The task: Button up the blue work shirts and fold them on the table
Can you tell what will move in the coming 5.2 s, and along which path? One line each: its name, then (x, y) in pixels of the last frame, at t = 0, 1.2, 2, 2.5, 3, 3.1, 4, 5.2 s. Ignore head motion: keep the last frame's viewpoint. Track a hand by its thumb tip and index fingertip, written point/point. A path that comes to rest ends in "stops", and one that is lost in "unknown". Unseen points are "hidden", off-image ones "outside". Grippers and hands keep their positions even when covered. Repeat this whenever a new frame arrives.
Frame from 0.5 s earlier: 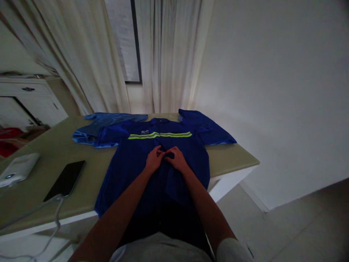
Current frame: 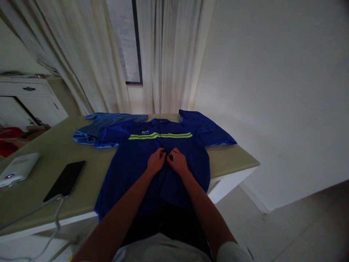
dark blue work shirt with neon yellow stripes: (160, 158) (161, 159) (161, 163) (161, 162) (161, 162) (161, 162) (161, 156) (159, 147)
left hand: (165, 153)/(165, 150) (169, 167)/(168, 157) (161, 147)/(160, 144) (161, 147)/(162, 148) (161, 146)/(162, 147) (161, 146)/(162, 146) (164, 148)/(165, 140) (161, 137)/(162, 136)
right hand: (167, 156)/(168, 157) (168, 154)/(167, 151) (164, 150)/(163, 149) (164, 148)/(164, 150) (164, 149)/(161, 149) (164, 149)/(161, 149) (168, 141)/(164, 140) (162, 137)/(165, 137)

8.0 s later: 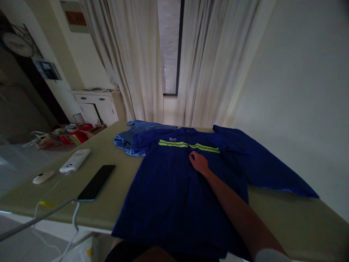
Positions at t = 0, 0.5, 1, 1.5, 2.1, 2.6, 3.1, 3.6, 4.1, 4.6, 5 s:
dark blue work shirt with neon yellow stripes: (188, 168) (188, 169) (187, 170) (187, 174) (185, 178) stops
right hand: (191, 157)/(191, 156) (190, 156)/(191, 156) (193, 155)/(192, 155) (194, 159)/(193, 158) (192, 163)/(192, 161) (191, 163)/(190, 161) (192, 162)/(190, 162) (191, 163)/(189, 162) stops

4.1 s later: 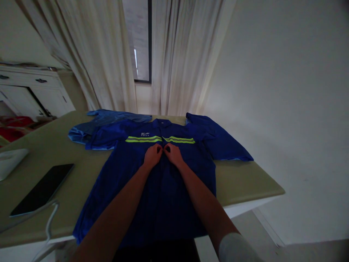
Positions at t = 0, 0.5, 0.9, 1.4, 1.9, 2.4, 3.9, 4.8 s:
dark blue work shirt with neon yellow stripes: (160, 164) (160, 163) (160, 164) (160, 164) (159, 163) (159, 160) (160, 156) (160, 156)
left hand: (161, 149)/(161, 149) (162, 149)/(161, 150) (161, 150)/(161, 150) (163, 151)/(163, 148) (159, 152)/(164, 146) (162, 148)/(161, 145) (165, 158)/(164, 157) (165, 158)/(165, 157)
right hand: (164, 150)/(163, 149) (165, 150)/(163, 149) (164, 149)/(164, 149) (165, 148)/(164, 149) (165, 153)/(163, 148) (171, 149)/(166, 149) (168, 152)/(167, 153) (166, 155)/(167, 156)

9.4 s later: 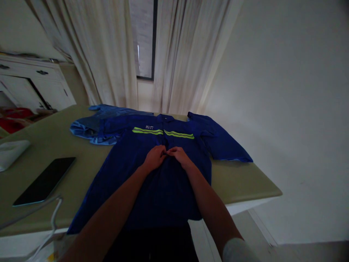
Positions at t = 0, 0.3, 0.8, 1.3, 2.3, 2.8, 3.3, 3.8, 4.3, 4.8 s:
dark blue work shirt with neon yellow stripes: (161, 153) (161, 153) (161, 147) (160, 144) stops
left hand: (165, 155)/(166, 154) (166, 155)/(165, 155) (166, 150)/(166, 146) (160, 145)/(165, 140) (165, 157)/(166, 155) (164, 160)/(164, 160) stops
right hand: (167, 153)/(166, 153) (168, 152)/(166, 153) (170, 145)/(166, 145) (171, 154)/(168, 154) (173, 150)/(171, 154) (172, 156)/(171, 157) (169, 152)/(173, 157) (172, 158)/(172, 157) (172, 156)/(171, 155) (168, 158)/(167, 157)

